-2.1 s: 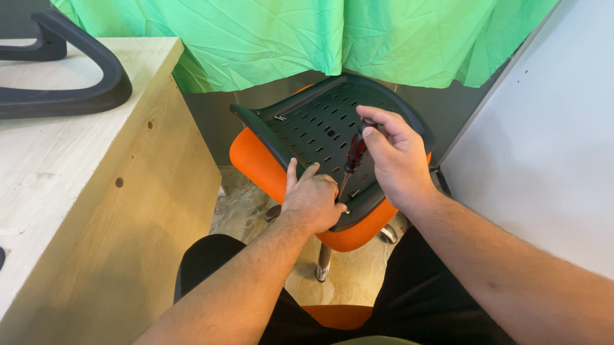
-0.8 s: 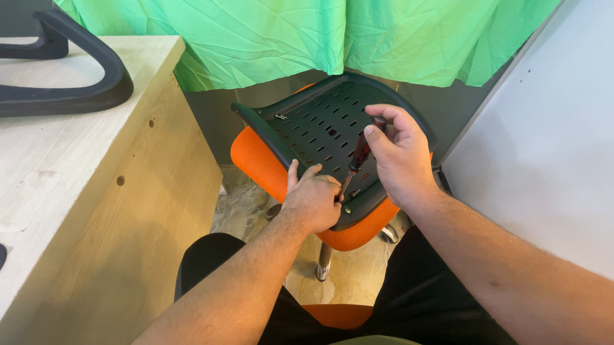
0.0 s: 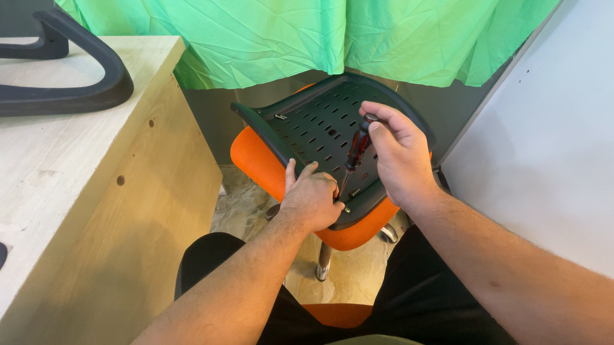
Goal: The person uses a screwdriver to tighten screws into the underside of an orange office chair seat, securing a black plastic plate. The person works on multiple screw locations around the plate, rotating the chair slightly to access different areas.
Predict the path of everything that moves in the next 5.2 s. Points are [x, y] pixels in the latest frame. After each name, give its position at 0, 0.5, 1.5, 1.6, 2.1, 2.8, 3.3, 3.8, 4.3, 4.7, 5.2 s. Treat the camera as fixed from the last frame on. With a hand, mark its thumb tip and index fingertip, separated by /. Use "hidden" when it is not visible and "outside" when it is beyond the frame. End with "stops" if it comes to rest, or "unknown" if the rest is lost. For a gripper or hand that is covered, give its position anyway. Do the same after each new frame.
red and black handled screwdriver: [357, 152] [358, 152] [358, 151] [358, 151] [356, 150] [357, 150] [380, 157] [385, 167] [383, 168] stops
left hand: [340, 208]/[332, 199] [339, 207]/[334, 200] [339, 206]/[334, 200] [339, 204]/[337, 198] [340, 204]/[334, 196] [344, 202]/[335, 195] [335, 191]/[335, 191] [324, 192]/[326, 196] [331, 198]/[332, 199] [335, 211]/[341, 204] [338, 207]/[340, 210]
right hand: [374, 126]/[365, 109] [368, 127]/[366, 103] [377, 130]/[368, 107] [369, 126]/[363, 105] [376, 126]/[369, 104] [365, 136]/[374, 98] [388, 145]/[394, 127] [392, 159]/[392, 144] [390, 161]/[390, 146] [388, 163]/[389, 148] [386, 163]/[386, 150]

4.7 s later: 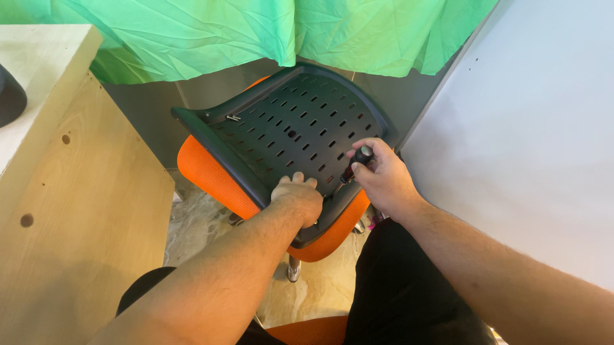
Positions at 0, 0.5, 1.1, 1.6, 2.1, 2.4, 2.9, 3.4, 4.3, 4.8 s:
red and black handled screwdriver: [349, 172] [346, 172] [353, 168] [345, 182] [341, 185] [342, 186] [344, 185] [345, 185] [344, 187] [340, 186]
left hand: [301, 220]/[308, 210] [304, 216]/[307, 217] [309, 217]/[310, 221] [307, 214]/[311, 204] [324, 209]/[314, 212] [326, 207]/[317, 210] [315, 214]/[318, 220] [336, 201]/[322, 217] [333, 205]/[321, 223] [329, 208]/[319, 211]
right hand: [354, 164]/[354, 147] [351, 165]/[351, 150] [361, 155]/[363, 142] [355, 171]/[355, 157] [350, 173]/[351, 163] [350, 174]/[351, 162] [352, 173]/[352, 159] [353, 171]/[355, 159] [348, 172]/[354, 162] [346, 179]/[344, 152]

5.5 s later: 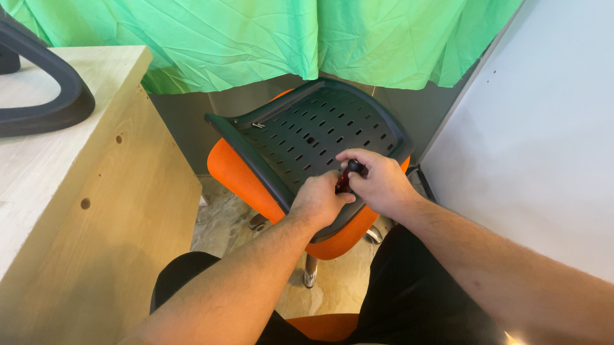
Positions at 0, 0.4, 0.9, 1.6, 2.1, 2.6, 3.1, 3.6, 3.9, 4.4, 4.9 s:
red and black handled screwdriver: [344, 181] [348, 182] [347, 182] [346, 191] [345, 192] [351, 192] [354, 192] stops
left hand: [353, 198]/[340, 188] [349, 191]/[351, 182] [353, 196]/[344, 181] [318, 222]/[319, 223] [320, 221]/[321, 217] [319, 222]/[319, 227] [322, 224]/[321, 223] [317, 228]/[318, 225] [311, 229]/[314, 221] [309, 224]/[313, 219] [314, 221]/[317, 219]
right hand: [351, 175]/[341, 158] [351, 174]/[348, 165] [357, 181]/[350, 169] [349, 188]/[350, 174] [352, 192]/[350, 181] [356, 190]/[357, 180] [359, 187]/[363, 179] [360, 182]/[371, 172] stops

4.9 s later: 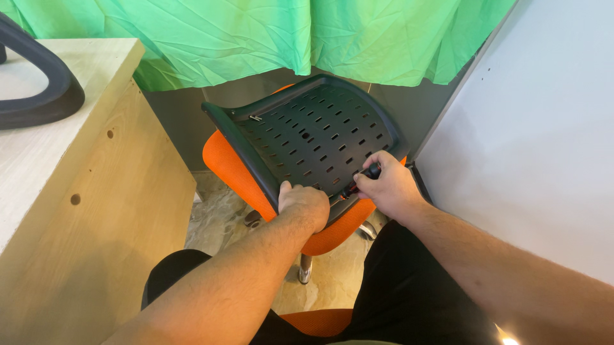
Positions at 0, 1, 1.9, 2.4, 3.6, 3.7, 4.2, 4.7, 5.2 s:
red and black handled screwdriver: [352, 187] [351, 187] [345, 182] [336, 184] [329, 185] [330, 185] [331, 186] [329, 188] [326, 190]
left hand: [310, 217]/[313, 215] [319, 214]/[317, 216] [317, 212]/[320, 215] [333, 202]/[330, 193] [318, 176]/[325, 176] [318, 179]/[326, 177] [320, 181]/[328, 179] [321, 185]/[325, 177] [302, 178]/[289, 175]
right hand: [356, 177]/[366, 170] [354, 177]/[364, 171] [347, 181]/[349, 163] [343, 185]/[340, 171] [329, 172]/[323, 145] [333, 172]/[328, 147] [331, 173]/[335, 169] [327, 174]/[316, 160] [319, 174]/[324, 164]

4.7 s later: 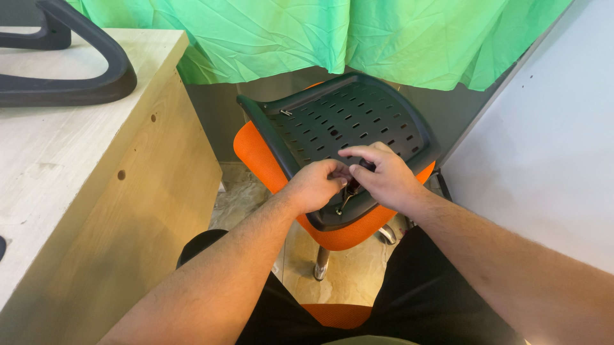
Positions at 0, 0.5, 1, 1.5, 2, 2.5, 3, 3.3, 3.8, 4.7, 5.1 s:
red and black handled screwdriver: [353, 184] [351, 185] [349, 185] [351, 187] [352, 185] [353, 180] [365, 176] [362, 171] [366, 174] stops
small metal screw: [339, 212] [339, 210] [338, 211] [338, 212] [339, 211] [343, 209] [355, 212] [352, 212] stops
left hand: [346, 181]/[349, 173] [327, 173]/[314, 168] [317, 182]/[307, 204] [317, 184]/[305, 207] [317, 180]/[308, 199] [318, 179]/[314, 194] [340, 186]/[326, 185] [363, 177]/[364, 165] [370, 186]/[359, 172] [366, 190]/[359, 175] [366, 189]/[363, 176]
right hand: [353, 170]/[343, 155] [345, 169]/[350, 160] [348, 170]/[354, 165] [356, 182]/[354, 170] [359, 181]/[357, 179] [354, 166]/[343, 150] [370, 155]/[359, 137] [372, 150]/[359, 137] [370, 153]/[362, 144] [368, 156]/[361, 146] [374, 155]/[362, 151]

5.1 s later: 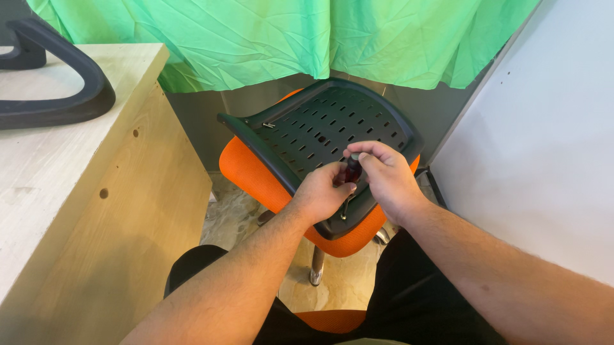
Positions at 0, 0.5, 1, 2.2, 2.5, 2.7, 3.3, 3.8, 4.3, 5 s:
right hand: [362, 154]/[350, 150] [362, 155]/[353, 147] [360, 154]/[352, 145] [359, 153]/[352, 148] [359, 156]/[351, 151] [364, 152]/[353, 147] [359, 157]/[353, 149] [363, 151]/[358, 143] [367, 150]/[361, 140] [358, 152]/[352, 144]

